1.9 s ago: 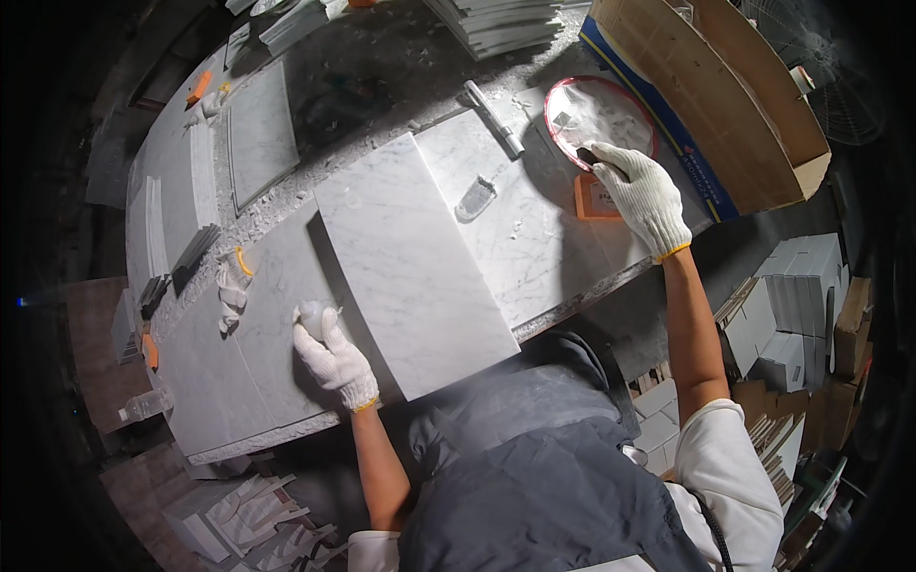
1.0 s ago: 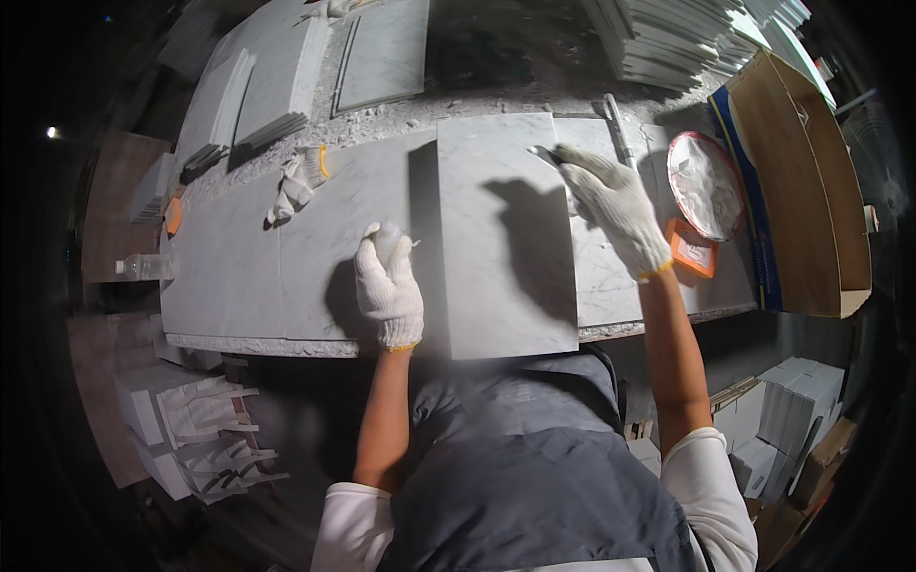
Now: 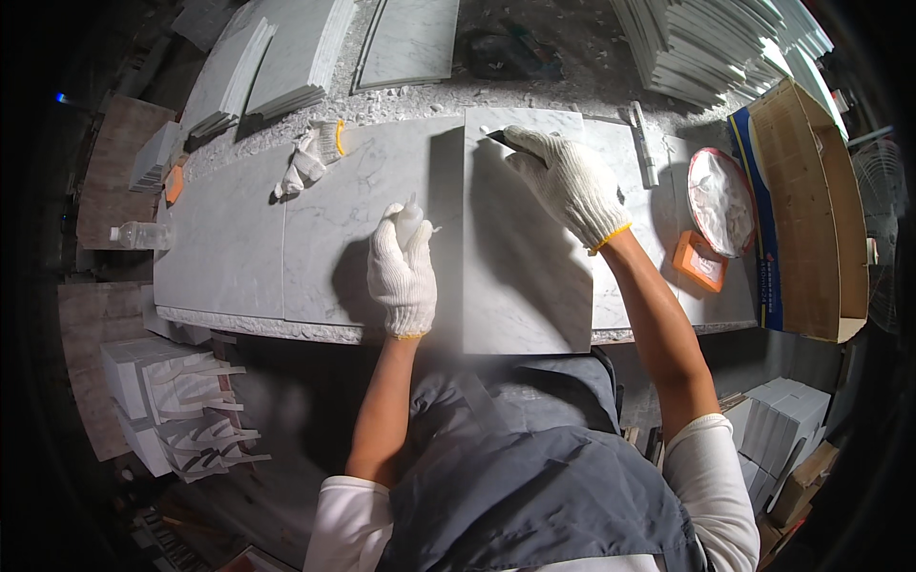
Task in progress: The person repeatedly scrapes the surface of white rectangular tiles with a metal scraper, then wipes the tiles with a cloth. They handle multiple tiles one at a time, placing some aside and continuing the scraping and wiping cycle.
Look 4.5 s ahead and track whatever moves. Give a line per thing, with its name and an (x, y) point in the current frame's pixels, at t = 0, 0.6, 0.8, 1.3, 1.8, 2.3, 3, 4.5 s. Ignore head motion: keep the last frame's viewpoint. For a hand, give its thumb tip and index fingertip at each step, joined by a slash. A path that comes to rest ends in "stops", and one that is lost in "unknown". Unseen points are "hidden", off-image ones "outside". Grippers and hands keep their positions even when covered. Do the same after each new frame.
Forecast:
small translucent squeeze bottle: (409, 223) (409, 222) (409, 223) (430, 158) (434, 143) (443, 141) (442, 139) (338, 210)
dark metal scraper blade: (499, 137) (485, 132) (491, 148) (492, 203) (490, 202) (489, 202) (491, 201) (507, 340)
left hand: (424, 227)/(394, 210) (425, 225)/(394, 209) (428, 226)/(397, 209) (429, 175)/(407, 146) (427, 163)/(414, 129) (426, 155)/(420, 126) (425, 161)/(420, 124) (361, 204)/(334, 209)
right hand: (518, 163)/(513, 143) (500, 153)/(493, 132) (506, 178)/(499, 156) (514, 244)/(504, 204) (511, 244)/(502, 200) (510, 246)/(501, 200) (505, 244)/(500, 199) (527, 387)/(519, 340)

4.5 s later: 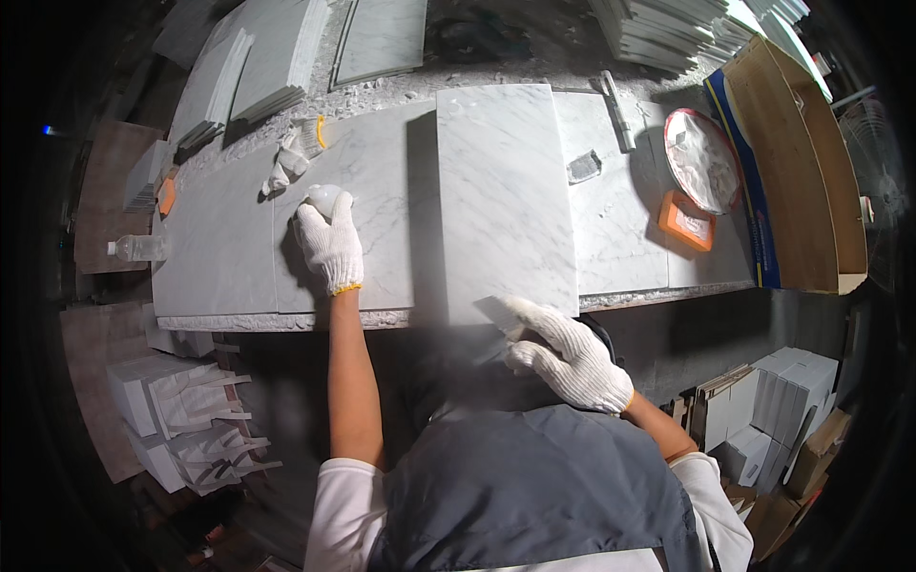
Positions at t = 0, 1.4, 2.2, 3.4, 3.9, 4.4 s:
dark metal scraper blade: (494, 310) (491, 242) (501, 241) (502, 125) (493, 121) (484, 116)
left hand: (346, 194)/(321, 202) (470, 143)/(438, 92) (501, 187)/(490, 129) (489, 218)/(443, 171) stops
right hand: (518, 356)/(506, 309) (503, 271)/(501, 241) (509, 269)/(507, 239) (503, 151)/(509, 119) (496, 149)/(503, 126) (487, 139)/(496, 122)

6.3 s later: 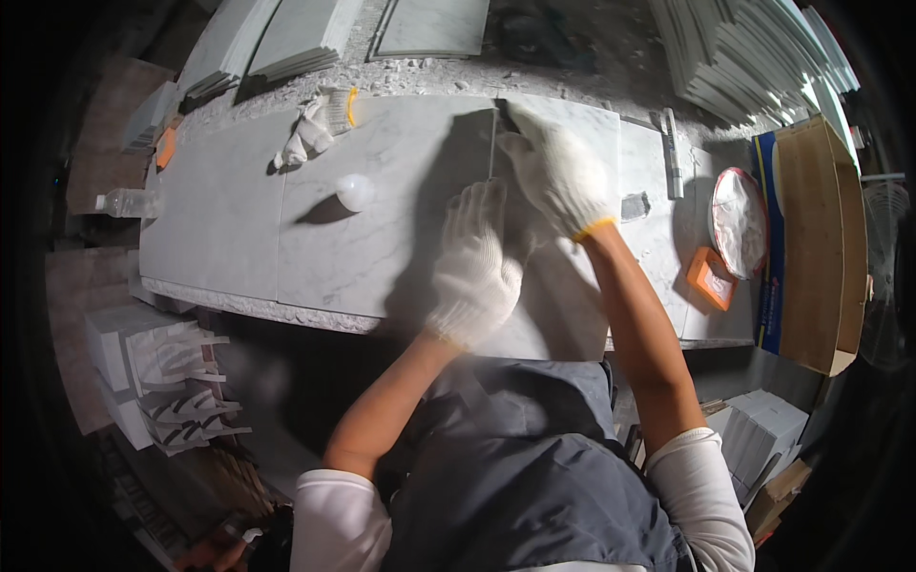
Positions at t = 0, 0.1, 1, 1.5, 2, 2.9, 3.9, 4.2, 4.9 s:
dark metal scraper blade: (505, 114) (518, 117) (661, 243) (587, 267) (617, 255) (545, 274) stops
powder-coated metal scraper blade: hidden hidden hidden hidden (744, 212) hidden (552, 256) (546, 262) (555, 260)
left hand: (526, 236)/(495, 183) (526, 237)/(495, 184) (512, 115)/(477, 76) (597, 261)/(581, 265) (532, 311)/(518, 298) (526, 306)/(517, 295) (534, 306)/(529, 313) (538, 301)/(529, 315) (534, 312)/(526, 313)
right hand: (511, 139)/(515, 121) (521, 139)/(524, 117) (655, 280)/(662, 242) (592, 307)/(592, 269) (625, 292)/(620, 267) (721, 201)/(729, 179) (575, 299)/(575, 268) (576, 300)/(570, 271) (573, 308)/(564, 277)

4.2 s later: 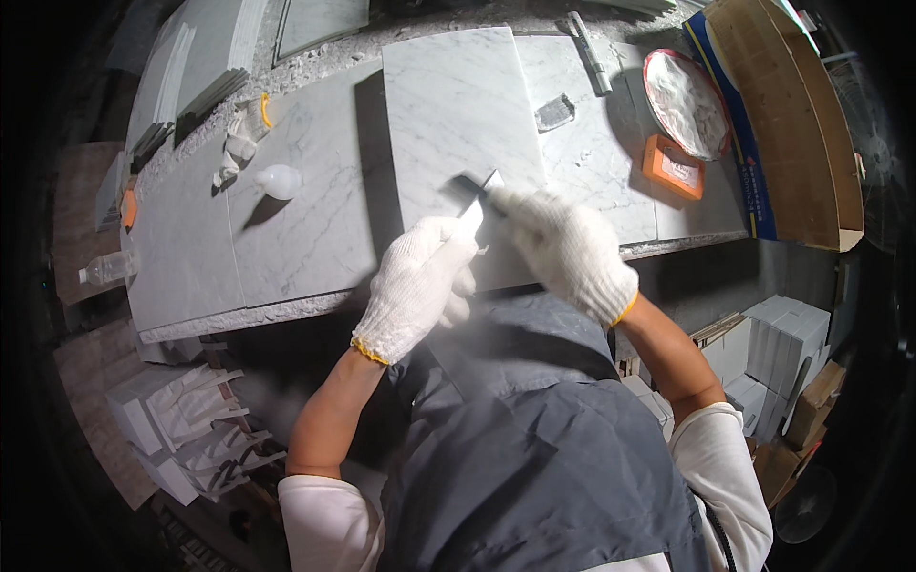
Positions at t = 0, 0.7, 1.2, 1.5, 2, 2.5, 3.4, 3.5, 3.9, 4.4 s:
dark metal scraper blade: (475, 207) (475, 208) (477, 209) (478, 209) (478, 210) (477, 210) (480, 208) (480, 206) (480, 206) (489, 192)
powder-coated metal scraper blade: (475, 192) (481, 185) (492, 174) (490, 186) (490, 179) (489, 180) (481, 192) (496, 170) (478, 192) (470, 207)
right hand: (513, 220)/(502, 193) (510, 228)/(492, 199) (516, 217)/(501, 190) (524, 219)/(511, 190) (519, 221)/(510, 191) (520, 215)/(503, 187) (520, 214)/(508, 191) (526, 204)/(514, 182) (522, 213)/(511, 190) (513, 224)/(504, 200)

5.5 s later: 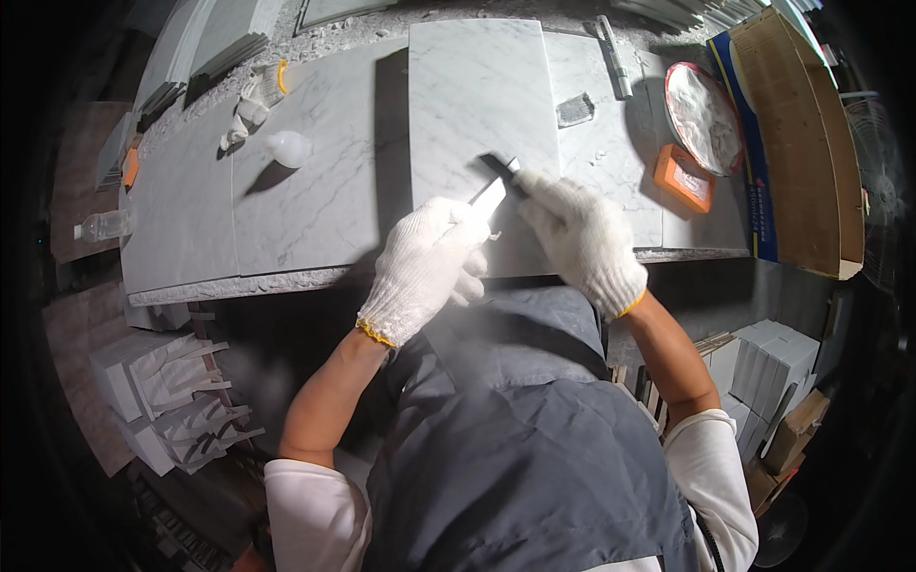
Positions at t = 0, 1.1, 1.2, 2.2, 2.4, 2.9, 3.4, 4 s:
dark metal scraper blade: (492, 193) (485, 175) (481, 174) (435, 169) (458, 167) (605, 202) (666, 192) (692, 153)
powder-coated metal scraper blade: (499, 169) (537, 183) (561, 169) (725, 159) (719, 154) (724, 162) stops
left hand: (487, 217)/(475, 231) (444, 214)/(442, 201) (446, 209)/(436, 184) (413, 216)/(408, 195) (432, 214)/(431, 195) (542, 233)/(544, 219) (475, 110)/(474, 72) (446, 190)/(426, 145)
right hand: (529, 200)/(524, 173) (564, 227)/(556, 189) (571, 211)/(578, 169) (738, 183)/(739, 169) (737, 165)/(739, 157) (587, 226)/(571, 193) (653, 199)/(625, 186) (688, 182)/(701, 164)

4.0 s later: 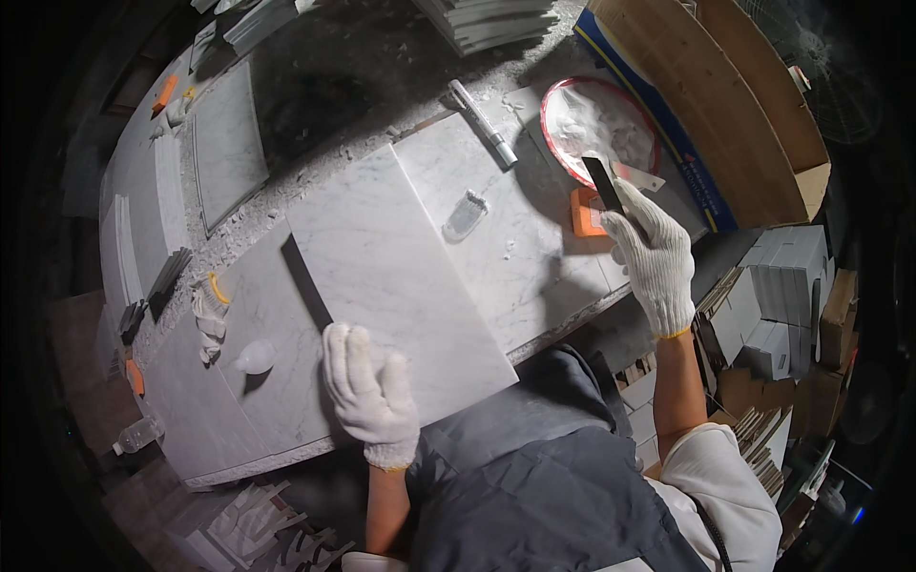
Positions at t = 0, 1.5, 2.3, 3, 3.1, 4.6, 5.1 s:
small translucent squeeze bottle: (255, 357) (255, 357) (255, 357) (262, 356) (267, 356) (299, 344) (284, 280)
dark metal scraper blade: (601, 184) (437, 199) (383, 200) (369, 236) (368, 236) (344, 226) (360, 298)
left hand: (390, 351)/(353, 327) (403, 348)/(380, 326) (391, 357)/(373, 344) (279, 344)/(260, 353) (281, 344)/(263, 351) (316, 335)/(292, 338) (299, 288)/(263, 268)
right hand: (608, 220)/(616, 188) (467, 213)/(462, 192) (407, 224)/(402, 182) (404, 250)/(377, 219) (403, 253)/(377, 222) (378, 246)/(356, 224) (409, 325)/(373, 299)

